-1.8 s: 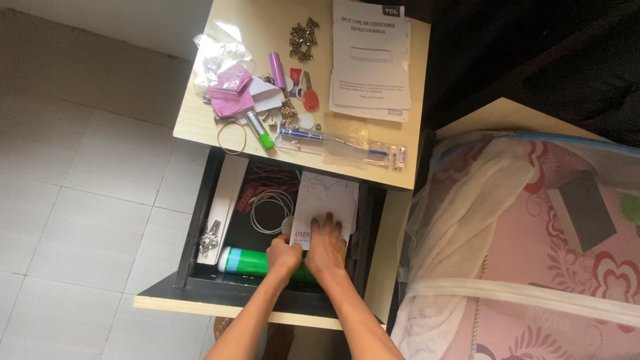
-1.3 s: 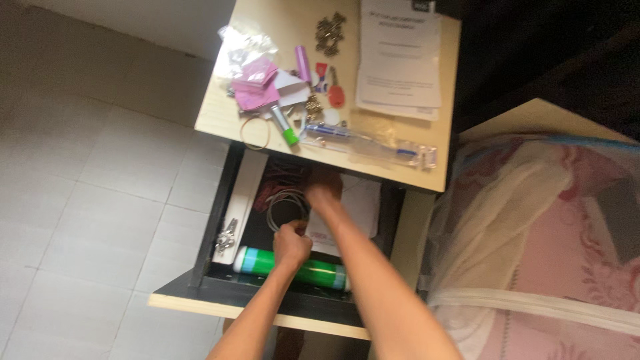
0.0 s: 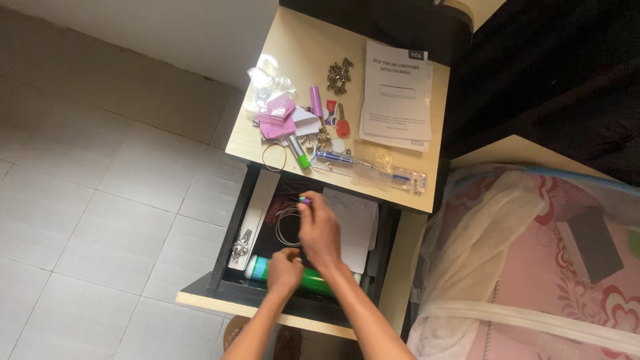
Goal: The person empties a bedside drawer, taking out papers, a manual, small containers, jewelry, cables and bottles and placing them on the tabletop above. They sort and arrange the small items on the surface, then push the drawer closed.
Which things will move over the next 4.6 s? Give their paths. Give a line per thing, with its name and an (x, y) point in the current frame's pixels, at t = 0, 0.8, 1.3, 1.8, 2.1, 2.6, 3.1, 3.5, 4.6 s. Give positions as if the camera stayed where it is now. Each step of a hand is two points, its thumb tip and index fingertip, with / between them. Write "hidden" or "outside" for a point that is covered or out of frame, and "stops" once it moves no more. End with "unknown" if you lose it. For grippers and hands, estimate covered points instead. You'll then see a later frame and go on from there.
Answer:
thin green toothbrush: (304, 201) (306, 254) (310, 263) hidden hidden hidden hidden hidden hidden
white TCL air conditioner manual: (397, 94) (397, 94) (397, 94) (397, 94) (397, 94) (389, 99) (399, 82) (369, 73) (312, 256)
left hand: (298, 259)/(297, 252) (287, 269)/(274, 247) (289, 257)/(280, 240) (345, 208)/(349, 220) (366, 159)/(371, 172) (362, 153)/(346, 138) (374, 150)/(382, 146) (358, 107)/(358, 109) (295, 260)/(296, 259)
right hand: (302, 203)/(304, 195) (337, 250)/(335, 249) (330, 263)/(338, 268) (347, 206)/(329, 218) (364, 163)/(354, 171) (392, 138)/(401, 139) (390, 124)/(391, 134) (368, 125)/(367, 109) (345, 242)/(336, 247)

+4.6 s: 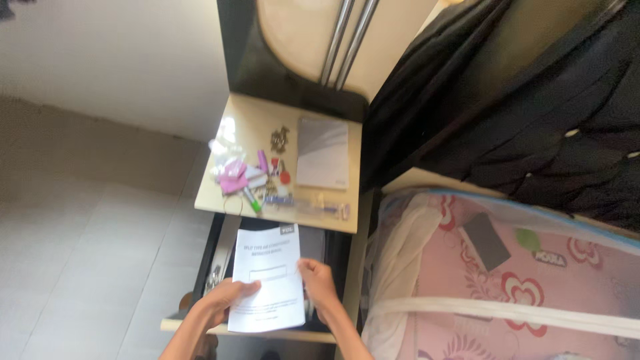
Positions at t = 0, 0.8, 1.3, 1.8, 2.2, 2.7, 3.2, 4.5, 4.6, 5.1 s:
white TCL air conditioner manual: (267, 277) (299, 250) (291, 248) (297, 243) (297, 243) (297, 243) (297, 243) hidden hidden hidden
grey and white booklet: (323, 153) (323, 153) (323, 153) (327, 152) (301, 133) (295, 156) (263, 270) (298, 248) stops
left hand: (260, 285)/(262, 285) (285, 259)/(276, 250) (308, 281)/(305, 264) (293, 207)/(301, 213) (302, 159)/(306, 170) (282, 175)/(289, 183) (248, 307)/(240, 296) (290, 264)/(285, 266) (304, 256)/(304, 262) (307, 162)/(309, 174)
right hand: (300, 265)/(294, 271) (303, 278)/(320, 255) (314, 217)/(311, 210) (309, 179)/(312, 181) (295, 171)/(296, 164) (333, 162)/(329, 177) (292, 294)/(292, 298) (317, 270)/(312, 261) (327, 251)/(322, 247) (333, 176)/(338, 172)

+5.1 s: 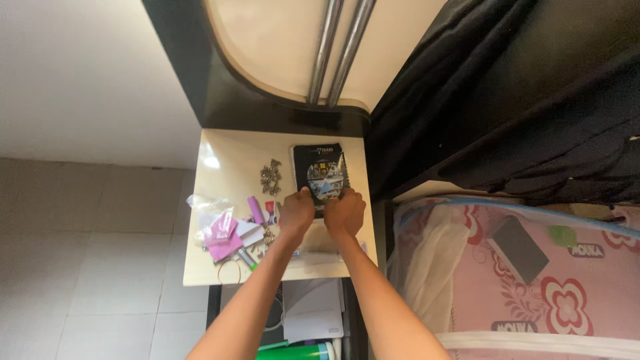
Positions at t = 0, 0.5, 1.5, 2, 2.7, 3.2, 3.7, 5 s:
black spiral notebook: (321, 177) (331, 180) (307, 303) (313, 356) (311, 300) (317, 302) stops
white instruction leaflet with orange picture: hidden hidden (327, 183) (327, 183) (327, 183) (327, 183) (327, 187) (278, 321)
left hand: (306, 189)/(310, 200) (307, 186)/(305, 206) (293, 271)/(303, 275) (299, 321)/(302, 326) (303, 293)/(290, 279) (324, 287)/(334, 294) (318, 205)/(307, 204) (266, 337)/(272, 328)
right hand: (338, 200)/(343, 194) (341, 192)/(339, 188) (356, 248)/(358, 242) (322, 305)/(329, 303) (324, 291)/(332, 270) (318, 297)/(316, 297) (339, 223)/(343, 213) (293, 323)/(306, 298)

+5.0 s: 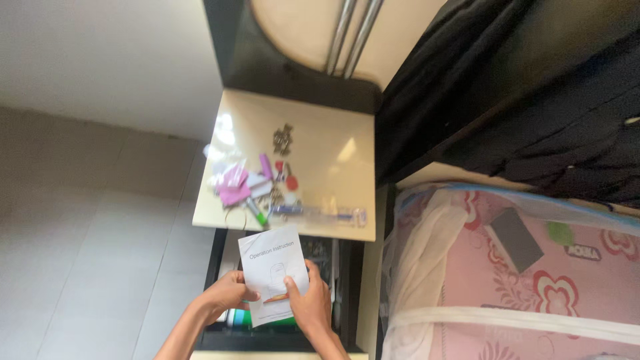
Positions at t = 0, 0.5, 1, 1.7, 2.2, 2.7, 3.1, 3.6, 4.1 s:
black spiral notebook: (318, 255) (310, 259) (299, 261) (304, 253) (308, 248) (308, 251) (304, 262) (310, 255) (303, 261)
white instruction leaflet with orange picture: (275, 274) (264, 286) (250, 287) (251, 291) (267, 297) (300, 288) hidden hidden hidden
left hand: (261, 294)/(268, 288) (256, 281)/(255, 273) (243, 279)/(238, 272) (237, 285)/(235, 273) (257, 287)/(257, 274) (269, 237)/(288, 235) (293, 241)/(290, 235) (308, 249)/(296, 238) (299, 258)/(305, 270)
right hand: (289, 280)/(303, 261) (316, 281)/(333, 271) (306, 280)/(323, 277) (320, 256)/(330, 251) (329, 246)/(329, 245) (327, 252)/(332, 248) (322, 262)/(332, 255) (305, 294)/(312, 269) (283, 303)/(296, 266)

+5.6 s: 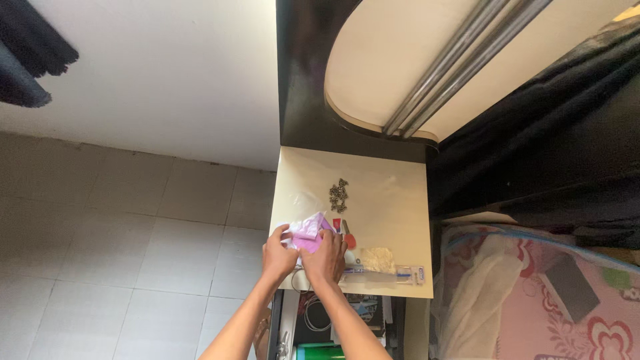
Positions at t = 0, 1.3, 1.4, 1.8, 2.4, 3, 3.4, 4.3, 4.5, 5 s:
black spiral notebook: (362, 312) (362, 312) (362, 312) (362, 312) (362, 312) (362, 312) (362, 312) (359, 302) (340, 303) (355, 302)
bunch of pink and white papers: (309, 234) (336, 226) (346, 222) (358, 203) (356, 211) (361, 345) (363, 358) (357, 348) (361, 349) (363, 350)
left hand: (292, 250)/(285, 227) (330, 215)/(326, 219) (340, 211)/(339, 217) (342, 183)/(353, 185) (335, 198)/(332, 200) (349, 331)/(347, 326) (349, 345)/(345, 343) (335, 291)/(328, 286) (316, 291)/(309, 285) (330, 287)/(325, 280)
right hand: (303, 251)/(321, 235) (343, 233)/(344, 225) (355, 226)/(354, 223) (386, 228)/(388, 222) (381, 203)/(359, 204) (358, 324)/(357, 320) (367, 356)/(363, 354) (360, 345)/(356, 342) (364, 348)/(360, 344) (367, 349)/(364, 345)

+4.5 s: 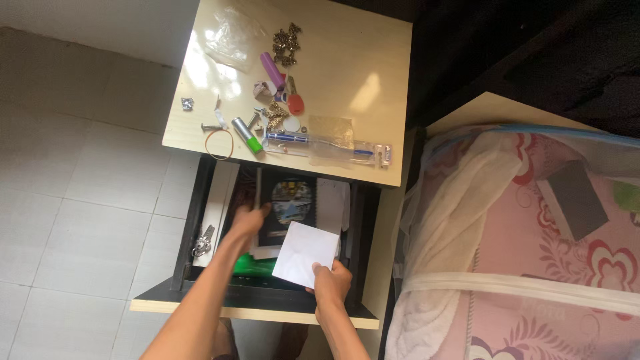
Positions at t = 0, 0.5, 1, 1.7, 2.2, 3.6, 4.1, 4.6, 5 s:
black spiral notebook: (288, 204) (307, 204) (291, 208) (255, 212) (309, 204) (297, 203) stops
bunch of pink and white papers: (306, 255) (309, 255) (319, 255) (320, 195) hidden hidden hidden hidden hidden
left hand: (269, 204)/(264, 201) (286, 199)/(283, 195) (274, 199)/(273, 199) (234, 200)/(240, 204) (292, 193)/(296, 199) (318, 195)/(301, 204) (338, 189)/(360, 192) (298, 193)/(306, 195) (265, 164)/(270, 165)
right hand: (317, 265)/(313, 261) (320, 265)/(318, 263) (331, 269)/(331, 265) (328, 198)/(355, 186) (320, 209)/(337, 198) (313, 200)/(312, 205) (337, 178)/(325, 186) (304, 161)/(306, 178) (311, 130)/(313, 132)

